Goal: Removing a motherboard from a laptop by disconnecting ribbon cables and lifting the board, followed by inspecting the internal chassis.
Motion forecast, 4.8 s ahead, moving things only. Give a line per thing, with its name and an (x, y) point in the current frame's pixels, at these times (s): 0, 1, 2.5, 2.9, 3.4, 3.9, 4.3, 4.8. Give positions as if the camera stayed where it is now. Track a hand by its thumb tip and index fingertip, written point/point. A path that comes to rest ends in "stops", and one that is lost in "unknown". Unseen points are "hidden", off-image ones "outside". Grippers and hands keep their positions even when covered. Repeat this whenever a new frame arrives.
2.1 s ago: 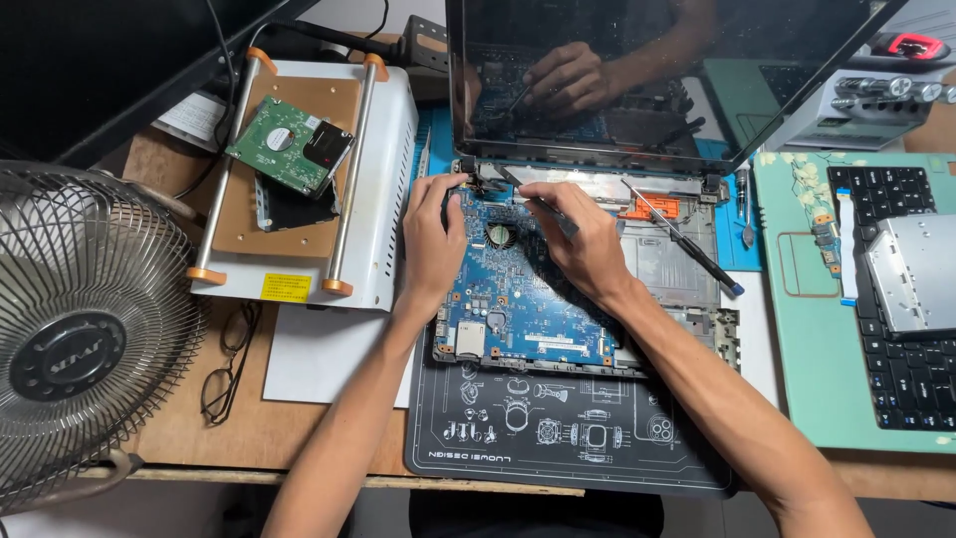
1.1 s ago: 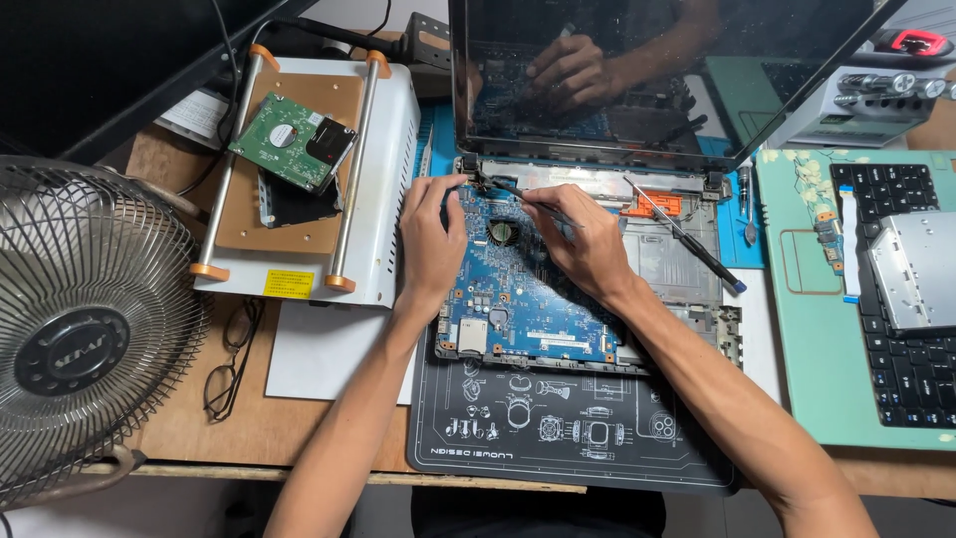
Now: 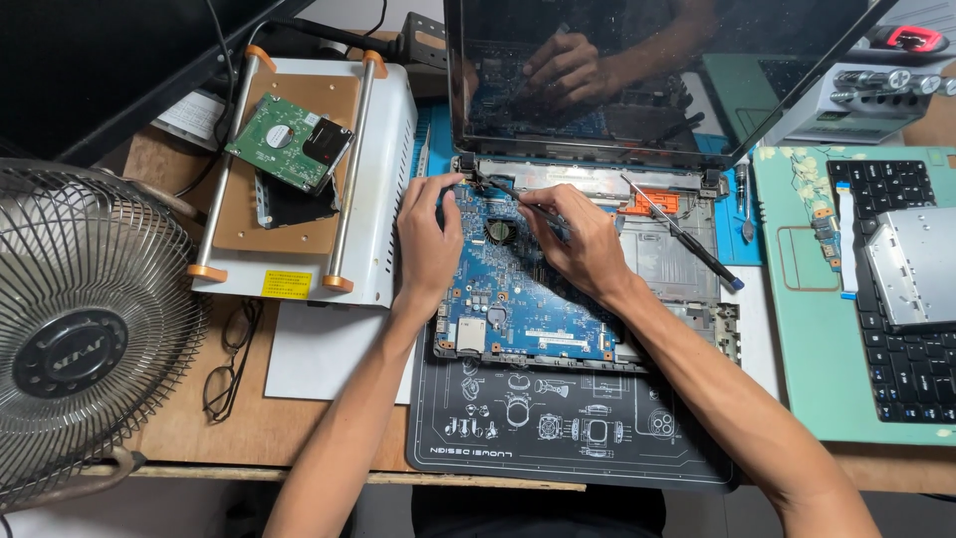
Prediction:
black tweezers: (524, 200) (500, 180) (474, 211) (477, 209) (490, 223) (489, 230) (484, 228) hidden
right hand: (524, 211)/(518, 202) (491, 188)/(483, 180) (489, 240)/(485, 235) (491, 239)/(483, 231) (495, 232)/(486, 220) (498, 233)/(495, 221) (498, 227)/(490, 217) (500, 209)/(485, 197)

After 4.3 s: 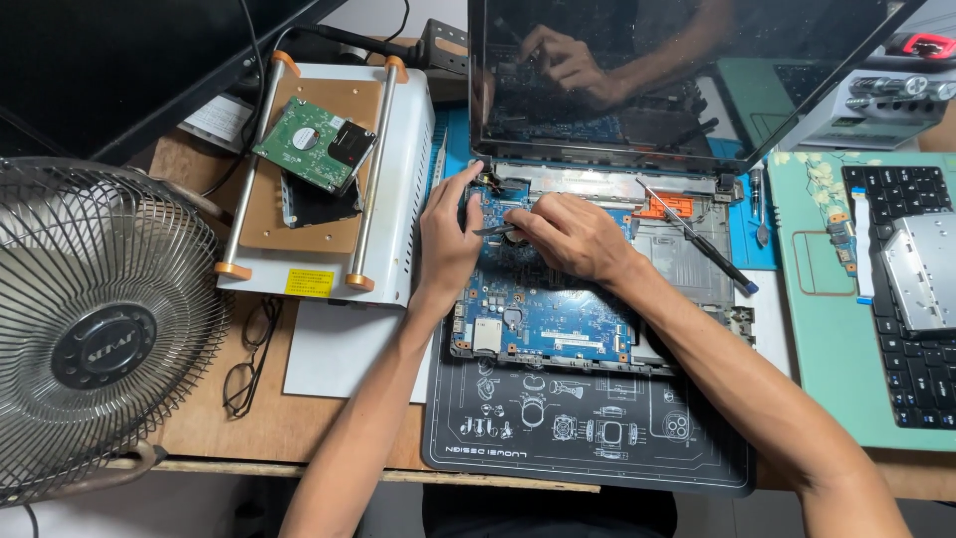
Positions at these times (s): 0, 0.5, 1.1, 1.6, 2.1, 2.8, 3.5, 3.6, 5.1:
black tweezers: (503, 229) hidden hidden (396, 184) (386, 193) (379, 205) stops
black screwdriver with blue cap: (696, 239) (696, 239) (696, 239) (696, 239) (696, 239) (696, 239) (694, 228) (697, 229) (665, 232)
left hand: (472, 195)/(483, 161) (474, 198)/(485, 165) (456, 188)/(458, 155) (448, 170)/(433, 131) (428, 201)/(404, 157) (481, 179)/(483, 154) (474, 193)/(487, 168) stops
right hand: (517, 228)/(510, 218) (521, 210)/(506, 199) (426, 214)/(427, 210) (406, 207)/(402, 205) (410, 214)/(393, 207) (470, 227)/(447, 208) (680, 223)/(683, 202) (678, 231)/(680, 208) (655, 227)/(645, 230)

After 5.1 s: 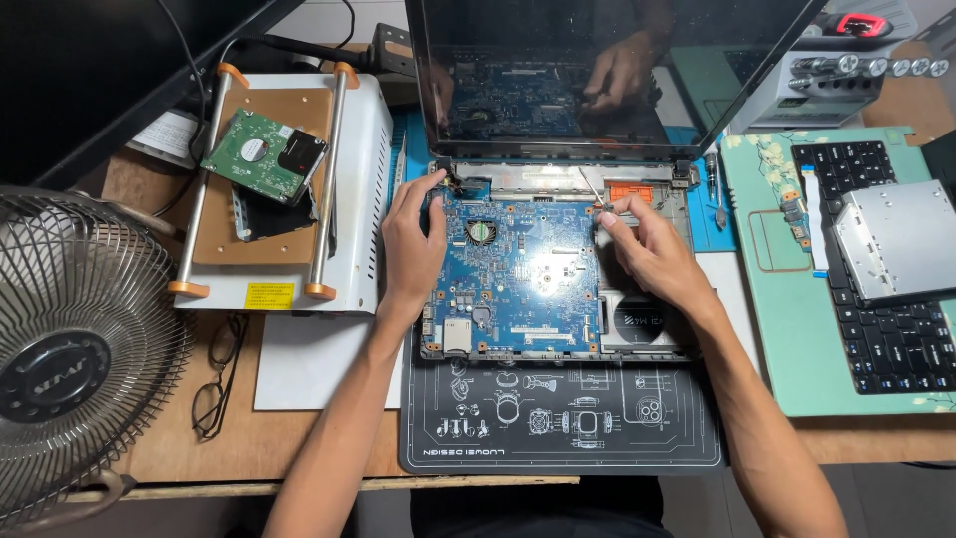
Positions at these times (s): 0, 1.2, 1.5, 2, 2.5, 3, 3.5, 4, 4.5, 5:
black screwdriver with blue cap: (621, 224) (636, 236) (645, 223) (635, 237) (636, 236) (636, 234) (641, 235) (653, 223) (699, 202) (710, 202)
blue laptop motherboard: (514, 275) (513, 277) (519, 268) (520, 269) (522, 269) (525, 269) (531, 267) (542, 268) (609, 235) (626, 236)
left hand: (433, 198)/(445, 172) (432, 200)/(447, 173) (431, 199)/(446, 171) (430, 199)/(445, 172) (433, 199)/(446, 171) (433, 196)/(443, 170) (432, 192)/(441, 168) (419, 181)/(437, 164) (436, 193)/(444, 169) (436, 194)/(445, 171)
right hand: (612, 220)/(604, 224) (606, 241)/(600, 238) (609, 232)/(605, 219) (600, 246)/(598, 217) (603, 245)/(604, 216) (603, 241)/(604, 213) (613, 238)/(610, 208) (626, 229)/(620, 196) (685, 207)/(667, 175) (699, 208)/(677, 170)

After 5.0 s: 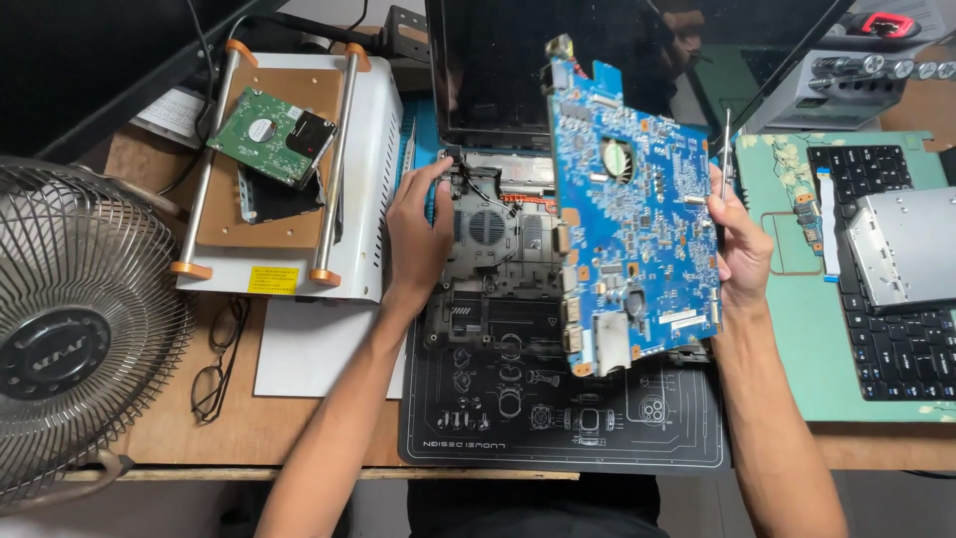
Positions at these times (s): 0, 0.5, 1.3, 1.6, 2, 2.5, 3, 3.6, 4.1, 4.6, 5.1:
black screwdriver with blue cap: (724, 199) (713, 202) (716, 204) (706, 202) (703, 205) (706, 233) (742, 277) (768, 282) (764, 273) (759, 273) (774, 280)
blue laptop motherboard: (635, 232) (595, 244) (600, 263) (586, 262) (585, 277) (600, 320) (608, 310) (629, 304) (622, 290) (613, 291) (620, 294)
open laptop chassis with screen: (578, 155) (578, 155) (591, 147) (583, 147) (583, 156) (581, 170) (587, 174) (580, 166) stops
left hand: (443, 182)/(453, 159) (446, 180)/(463, 162) (439, 19)/outside (438, 44)/outside (422, 89)/outside (418, 105)/outside (435, 88)/outside (532, 191)/(557, 166) (514, 217)/(511, 192) (516, 244)/(520, 226) (521, 251)/(521, 220)
right hand: (711, 206)/(690, 166) (694, 210)/(674, 179) (693, 212)/(671, 185) (676, 217)/(666, 194) (674, 223)/(664, 203) (676, 249)/(664, 233) (701, 277)/(701, 248) (733, 276)/(732, 246) (729, 266)/(734, 235) (712, 267)/(716, 241) (721, 273)/(727, 248)

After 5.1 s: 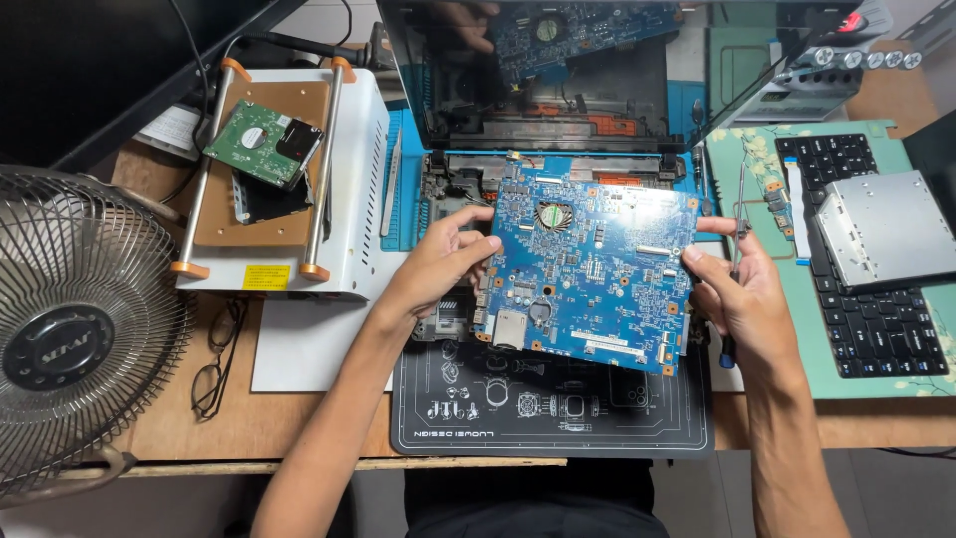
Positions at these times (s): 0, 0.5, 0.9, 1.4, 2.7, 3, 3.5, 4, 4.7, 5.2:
black screwdriver with blue cap: (736, 257) (741, 267) (771, 281) (858, 326) outside (904, 330) (652, 238) (619, 197) (618, 204) (614, 207)
blue laptop motherboard: (587, 272) (590, 275) (616, 278) (691, 273) (871, 233) (884, 226) (862, 225) stops
left hand: (500, 241)/(501, 214) (504, 240)/(504, 210) (525, 237)/(521, 203) (607, 218)/(618, 184) (834, 182)/(865, 142) (810, 186)/(854, 146) (515, 178)/(541, 163) (456, 208)/(477, 195) (468, 218)/(486, 205) (466, 216)/(483, 204)
right hand: (686, 253)/(693, 229) (700, 256)/(696, 231) (732, 274)/(726, 244) (833, 305)/(820, 268) outside (908, 312)/(860, 352) (650, 239)/(638, 232) (628, 208)/(610, 200) (619, 212)/(609, 202) (614, 215)/(605, 204)

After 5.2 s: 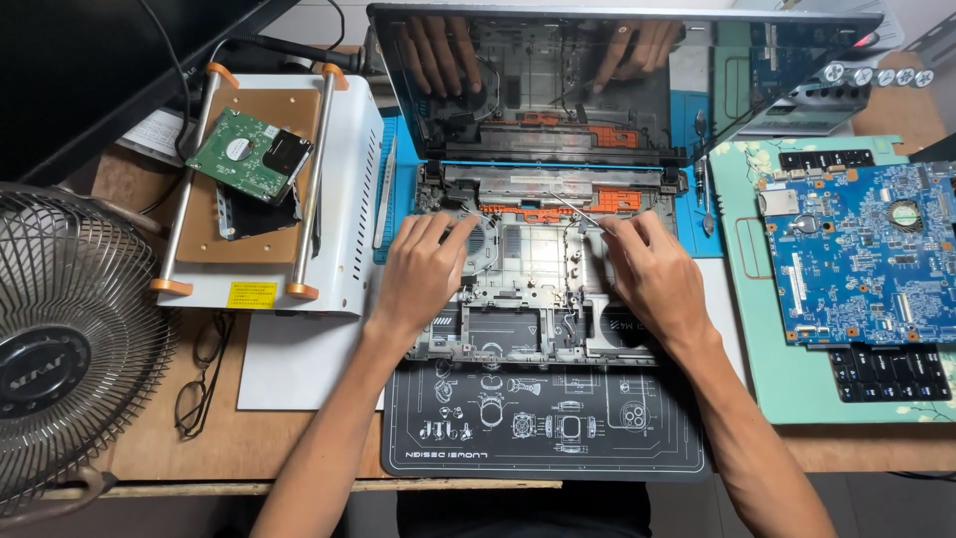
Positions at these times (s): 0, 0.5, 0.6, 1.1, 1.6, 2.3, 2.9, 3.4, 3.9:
black screwdriver with blue cap: (612, 230) (608, 228) (607, 229) (606, 233) (593, 238) (588, 236) (589, 236) (583, 239) (654, 265)
right hand: (612, 238)/(603, 227) (610, 238)/(601, 227) (609, 239)/(600, 227) (610, 241)/(600, 230) (599, 245)/(591, 236) (591, 246)/(581, 238) (591, 241)/(583, 235) (590, 244)/(579, 237) (626, 252)/(627, 240)

